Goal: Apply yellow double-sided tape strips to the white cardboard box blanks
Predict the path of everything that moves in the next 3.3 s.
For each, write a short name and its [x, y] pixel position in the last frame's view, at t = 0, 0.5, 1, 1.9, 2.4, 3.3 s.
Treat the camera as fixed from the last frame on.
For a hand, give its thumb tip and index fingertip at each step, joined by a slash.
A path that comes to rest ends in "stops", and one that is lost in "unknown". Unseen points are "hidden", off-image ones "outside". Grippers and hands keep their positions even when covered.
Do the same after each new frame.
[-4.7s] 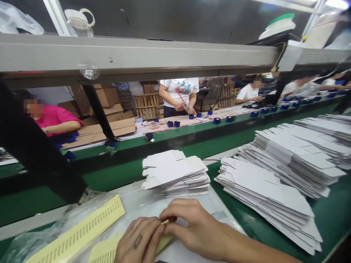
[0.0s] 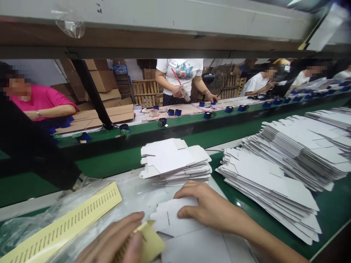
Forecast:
yellow sticker sheet: hidden hidden [105, 255] outside outside outside
white cardboard box blank: [189, 218] [263, 172] [265, 178] stops
right hand: [177, 214]/[172, 203] [245, 146]/[239, 143] [189, 214]/[179, 193] [169, 219]/[163, 226] [171, 219]/[164, 223] [173, 219]/[165, 227]

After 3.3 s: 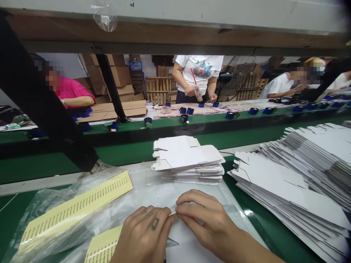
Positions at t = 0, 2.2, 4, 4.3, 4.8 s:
white cardboard box blank: [186, 247] [194, 243] [283, 180] [288, 188] [288, 188]
right hand: [183, 211]/[175, 217] [172, 222]/[168, 197] [260, 151]/[257, 149] [230, 179]/[225, 159] [233, 172]/[233, 166]

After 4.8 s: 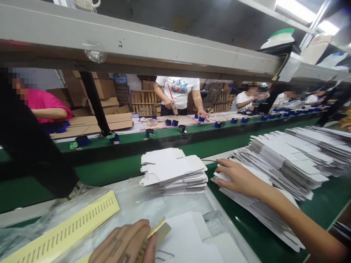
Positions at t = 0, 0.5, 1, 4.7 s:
right hand: [216, 179]/[216, 173] [161, 234]/[151, 234] [166, 234]/[156, 236] [196, 208]/[187, 190]

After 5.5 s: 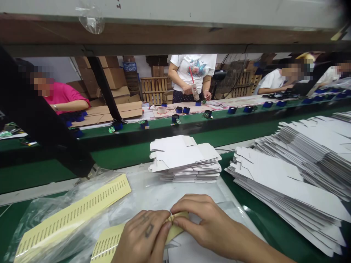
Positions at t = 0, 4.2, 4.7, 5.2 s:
yellow sticker sheet: [114, 243] hidden hidden [128, 242]
white cardboard box blank: [188, 250] [198, 219] [291, 185] [303, 187]
right hand: [175, 218]/[167, 217] [181, 211]/[177, 198] [258, 147]/[253, 147] [184, 225]/[174, 210]

